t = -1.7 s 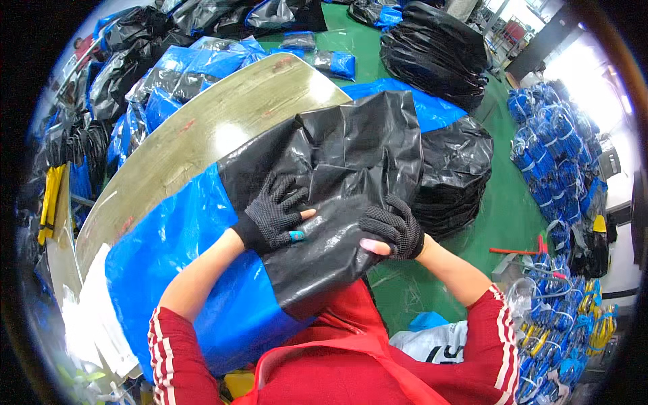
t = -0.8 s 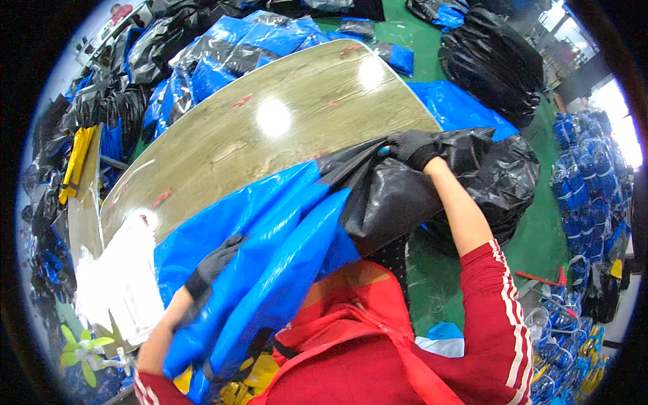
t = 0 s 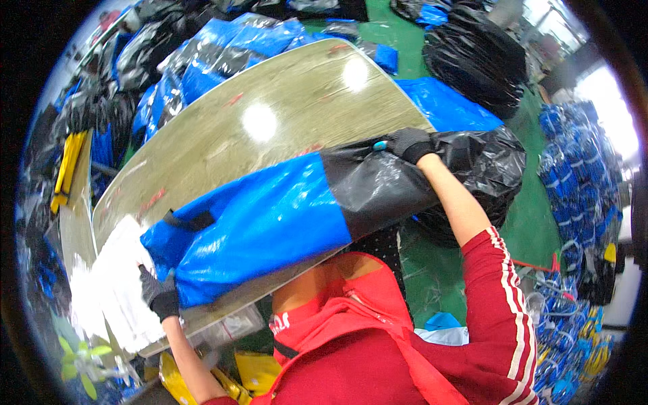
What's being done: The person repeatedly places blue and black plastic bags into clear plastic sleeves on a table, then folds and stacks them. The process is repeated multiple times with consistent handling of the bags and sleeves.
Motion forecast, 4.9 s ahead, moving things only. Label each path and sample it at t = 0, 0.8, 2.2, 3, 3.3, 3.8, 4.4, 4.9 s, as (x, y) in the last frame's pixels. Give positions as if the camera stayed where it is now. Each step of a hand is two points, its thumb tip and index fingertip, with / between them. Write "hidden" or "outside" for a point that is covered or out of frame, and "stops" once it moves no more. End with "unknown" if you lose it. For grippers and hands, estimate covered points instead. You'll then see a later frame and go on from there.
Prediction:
blue and black plastic bag: (324, 202) (342, 189) (283, 233) (286, 228) (283, 231) (284, 219) (332, 196) (331, 198)
left hand: (166, 267)/(136, 258) (368, 200)/(352, 154) (291, 226)/(276, 192) (291, 241)/(293, 213) (194, 266)/(173, 246) (178, 247)/(167, 234) (349, 148)/(320, 137) (367, 180)/(367, 148)
right hand: (379, 144)/(390, 142) (415, 162)/(414, 142) (311, 193)/(322, 150) (303, 234)/(295, 190) (272, 225)/(268, 185) (247, 242)/(239, 208) (285, 259)/(274, 241) (342, 285)/(328, 264)

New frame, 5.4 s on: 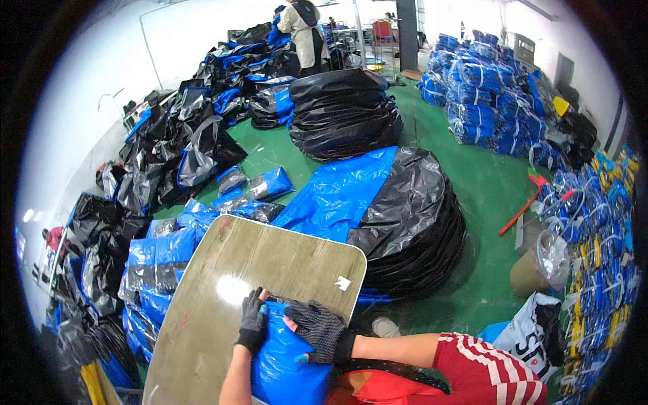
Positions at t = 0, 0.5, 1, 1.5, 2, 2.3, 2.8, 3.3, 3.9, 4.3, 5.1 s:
blue and black plastic bag: (289, 354) (272, 335) (301, 353) (305, 336) (338, 364) outside outside outside outside outside outside
left hand: (268, 307)/(265, 291) (252, 390)/(250, 366) outside outside outside outside outside outside outside outside outside
right hand: (303, 362)/(287, 321) (323, 344)/(314, 331) (331, 343)/(323, 330) (338, 323)/(329, 311) (352, 342)/(339, 324) (329, 400)/(316, 380) (274, 370)/(279, 374) (273, 375)/(277, 372) (296, 373)/(304, 365) (337, 382)/(336, 375) (347, 373)/(349, 366)

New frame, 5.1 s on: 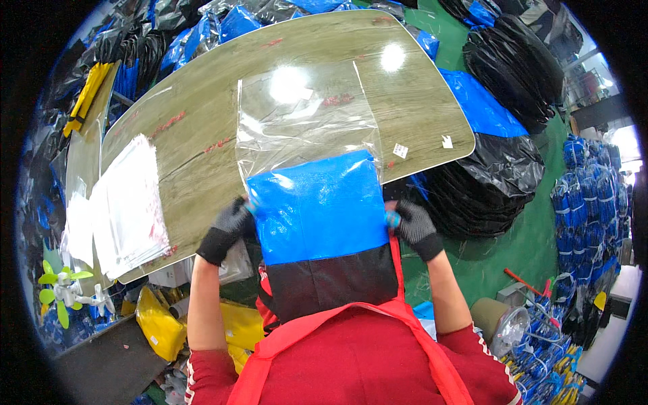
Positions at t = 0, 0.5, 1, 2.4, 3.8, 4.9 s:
blue and black plastic bag: (322, 235) (318, 229) (326, 230) (323, 231) (316, 234) (301, 110)
clear plastic sleeve: (307, 142) (307, 152) (314, 152) (318, 181) (308, 202) (301, 105)
left hand: (254, 195)/(259, 199) (282, 271)/(273, 242) (283, 194)/(262, 167) (286, 264)/(282, 245) (288, 301)/(283, 264) (200, 128)/(207, 107)
right hand: (379, 210)/(380, 206) (363, 262)/(360, 245) (367, 200)/(369, 194) (360, 259)/(359, 248) (365, 287)/(366, 258) (405, 78)/(395, 62)

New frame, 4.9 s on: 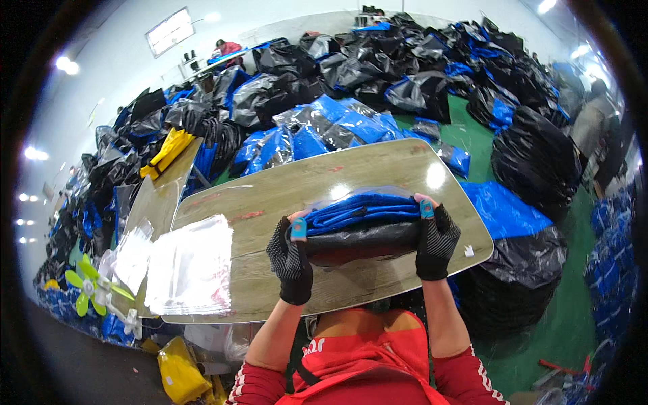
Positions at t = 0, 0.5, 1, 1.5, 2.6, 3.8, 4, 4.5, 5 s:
blue and black plastic bag: (361, 228) (352, 239) (366, 309) (366, 303) (370, 303) hidden hidden hidden hidden
clear plastic sleeve: (361, 225) (350, 217) (364, 294) (366, 287) (369, 299) hidden hidden hidden hidden
blue and black plastic bag: (516, 235) (516, 235) (516, 235) (516, 235) (516, 235) (535, 184) (501, 220) (401, 247) (371, 250)
left hand: (299, 227)/(301, 215) (238, 187)/(256, 186) (308, 219)/(322, 224) (320, 230)/(324, 222) (291, 264)/(301, 258) (328, 190)/(349, 201) (319, 183)/(335, 193) (329, 235)/(327, 238) (217, 258)/(211, 256)
right hand: (424, 205)/(418, 195) (452, 165)/(452, 143) (373, 216)/(368, 208) (329, 226)/(330, 221) (442, 278)/(432, 263) (541, 264)/(532, 251) (476, 369)/(457, 370) (466, 250)/(482, 256) (493, 199)/(494, 205)

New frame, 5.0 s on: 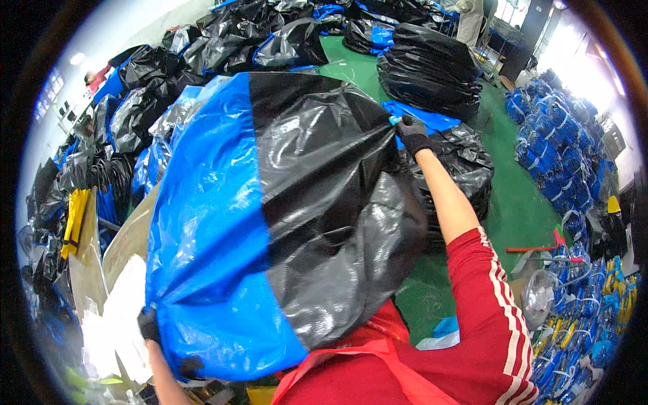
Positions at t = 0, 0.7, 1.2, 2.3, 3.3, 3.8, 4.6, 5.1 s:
blue and black plastic bag: (273, 223) (263, 230) (261, 231) (262, 228) (289, 216) (278, 212) (258, 262) (282, 215)
left hand: (155, 300)/(150, 300) (327, 198)/(318, 167) (310, 177)/(302, 173) (281, 199)/(278, 178) (318, 176)/(308, 155) (312, 173)/(302, 156) (228, 276)/(229, 266) (287, 218)/(279, 194)
right hand: (388, 118)/(392, 124) (371, 171)/(383, 178) (448, 129)/(449, 132) (322, 122)/(328, 114) (398, 148)/(407, 137) (376, 136)/(382, 118) (325, 289)/(313, 273) (352, 162)/(347, 150)

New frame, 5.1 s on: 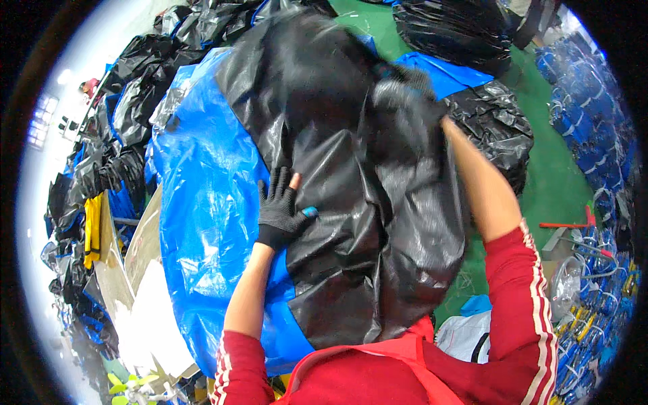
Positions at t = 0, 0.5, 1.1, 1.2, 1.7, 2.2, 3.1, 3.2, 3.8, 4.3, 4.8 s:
blue and black plastic bag: (299, 197) (301, 192) (287, 191) (283, 193) (288, 205) (265, 209) (276, 224) (277, 223) (296, 217) (295, 221) (306, 218)
left hand: (303, 205)/(292, 178) (377, 186)/(362, 148) (270, 178)/(271, 174) (286, 173)/(287, 170) (295, 198)/(280, 175) (310, 226)/(293, 195) (274, 272)/(253, 254) (273, 270)/(254, 253) (191, 336)/(179, 334) (284, 261)/(276, 221) (310, 195)/(307, 185)
right hand: (374, 142)/(367, 125) (406, 156)/(400, 156) (390, 153)/(397, 156) (388, 141)/(393, 143) (438, 124)/(440, 99) (251, 67)/(248, 48) (336, 217)/(299, 208) (347, 222)/(319, 228) (389, 219)/(376, 222) (321, 177)/(309, 146) (413, 102)/(427, 84)

